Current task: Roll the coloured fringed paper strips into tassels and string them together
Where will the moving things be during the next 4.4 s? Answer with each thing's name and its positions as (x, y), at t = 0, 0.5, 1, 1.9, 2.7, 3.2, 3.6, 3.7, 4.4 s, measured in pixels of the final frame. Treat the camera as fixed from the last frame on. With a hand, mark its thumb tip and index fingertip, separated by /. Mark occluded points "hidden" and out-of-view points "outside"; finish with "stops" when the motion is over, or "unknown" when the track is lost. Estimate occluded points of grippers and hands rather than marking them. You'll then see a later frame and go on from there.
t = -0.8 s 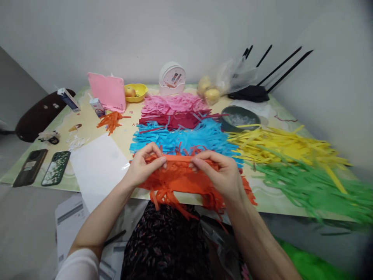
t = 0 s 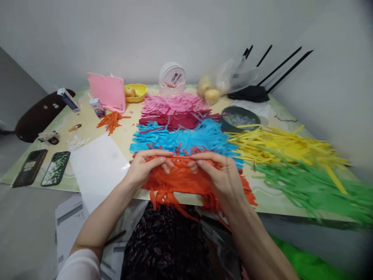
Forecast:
orange fringed paper strip: (181, 160) (177, 163) (175, 161) (175, 139) (170, 138) (171, 149) (164, 160) (164, 161) (163, 163)
left hand: (168, 159)/(173, 156) (166, 166)/(169, 169) (169, 160)/(173, 162) (172, 131)/(174, 132) (165, 124)/(164, 126) (171, 141)/(170, 142) (165, 152)/(166, 153) (165, 152)/(167, 154) (165, 157)/(162, 156)
right hand: (194, 159)/(190, 159) (198, 169)/(189, 175) (187, 165)/(178, 159) (180, 131)/(178, 132) (235, 107)/(233, 108) (174, 143)/(174, 141) (169, 150)/(168, 146) (168, 151)/(167, 147) (166, 153)/(165, 155)

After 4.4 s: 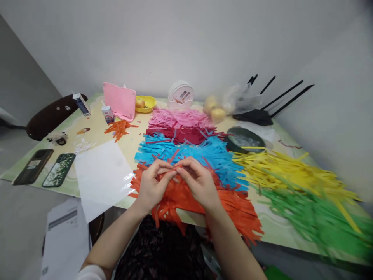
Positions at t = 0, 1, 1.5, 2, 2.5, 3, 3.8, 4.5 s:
orange fringed paper strip: (173, 177) (74, 155) (97, 163) stops
blue fringed paper strip: hidden hidden hidden (217, 156) (217, 156) (210, 151) hidden hidden
left hand: (175, 171)/(172, 170) (74, 148)/(79, 147) (132, 158)/(134, 154) (181, 178)/(180, 172) (197, 162)/(196, 163) (184, 151)/(184, 150) (188, 140)/(188, 136) (178, 157)/(181, 163)
right hand: (177, 168)/(175, 169) (189, 169)/(186, 169) (196, 176)/(197, 162) (242, 174)/(247, 163) (224, 162)/(217, 159) (201, 150)/(198, 146) (220, 136)/(218, 137) (244, 161)/(231, 170)

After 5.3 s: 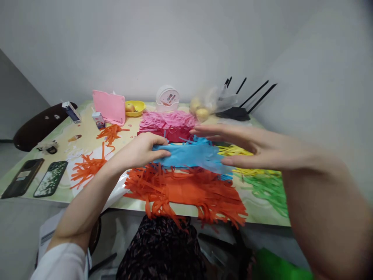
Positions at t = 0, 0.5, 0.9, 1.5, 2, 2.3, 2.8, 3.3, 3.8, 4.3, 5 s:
blue fringed paper strip: hidden hidden hidden (176, 164) (174, 160) (172, 158) (180, 158) stops
left hand: (170, 155)/(161, 159) (166, 157)/(157, 158) (167, 160)/(158, 161) (167, 162)/(156, 167) (166, 161)/(157, 167) (163, 159)/(161, 161) (156, 165)/(166, 168) (165, 164)/(160, 160) (167, 164)/(159, 164) (164, 164)/(167, 167) (167, 163)/(165, 164)
right hand: (211, 162)/(189, 134) (190, 154)/(200, 156) (190, 159)/(200, 156) (188, 161)/(192, 162) (186, 162)/(191, 163) (188, 162)/(192, 164) (194, 166)/(197, 171) (188, 163)/(191, 167) (188, 162)/(189, 163) (194, 164)/(188, 166) (187, 164)/(187, 164)

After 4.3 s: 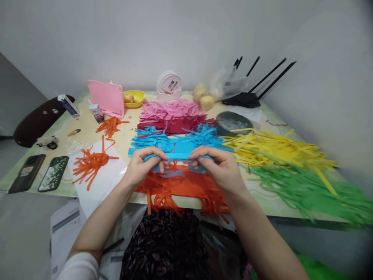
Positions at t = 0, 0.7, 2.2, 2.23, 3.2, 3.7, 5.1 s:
blue fringed paper strip: (178, 158) (177, 159) (176, 163) (175, 162) (180, 131) (182, 136) (172, 159)
left hand: (164, 158)/(168, 161) (168, 157)/(166, 157) (164, 161)/(171, 161) (164, 159)/(170, 159) (168, 128)/(169, 131) (173, 133)/(173, 134) (174, 155)/(173, 158)
right hand: (197, 158)/(190, 160) (189, 158)/(190, 157) (172, 167)/(171, 167) (171, 166)/(170, 166) (223, 123)/(225, 121) (236, 121)/(233, 122) (175, 152)/(174, 154)

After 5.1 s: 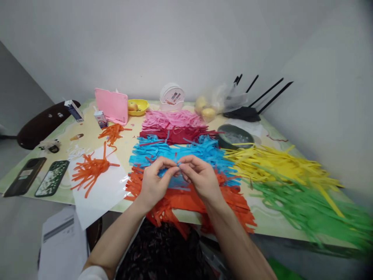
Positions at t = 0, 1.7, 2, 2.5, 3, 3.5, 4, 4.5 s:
blue fringed paper strip: (177, 173) hidden (100, 137) (106, 136) stops
blue fringed paper strip: hidden (186, 157) (186, 157) (186, 157) (190, 157) (187, 149) (107, 97) (169, 162)
right hand: (179, 164)/(178, 165) (192, 160)/(190, 163) (202, 164)/(200, 166) (200, 169)/(196, 167) (197, 162)/(198, 162) (188, 164)/(181, 156) (192, 153)/(186, 146) (176, 177)/(167, 156)

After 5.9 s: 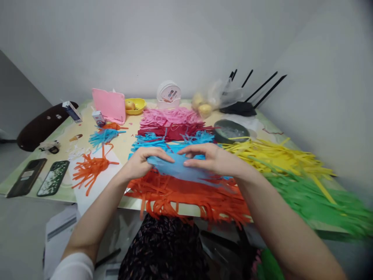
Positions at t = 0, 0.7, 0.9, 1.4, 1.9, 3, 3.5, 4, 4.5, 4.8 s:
left hand: (161, 161)/(173, 163) (174, 167)/(164, 166) (175, 165)/(161, 165) (175, 167)/(160, 164) (171, 166)/(153, 165) (159, 167)/(167, 168) (167, 159)/(162, 163) (167, 161)/(165, 161) (166, 161)/(170, 162) (166, 160)/(164, 165)
right hand: (182, 163)/(179, 158) (186, 164)/(201, 167) (186, 162)/(199, 163) (188, 162)/(201, 164) (188, 163)/(198, 166) (196, 165)/(196, 171) (197, 165)/(193, 172) (189, 165)/(189, 165) stops

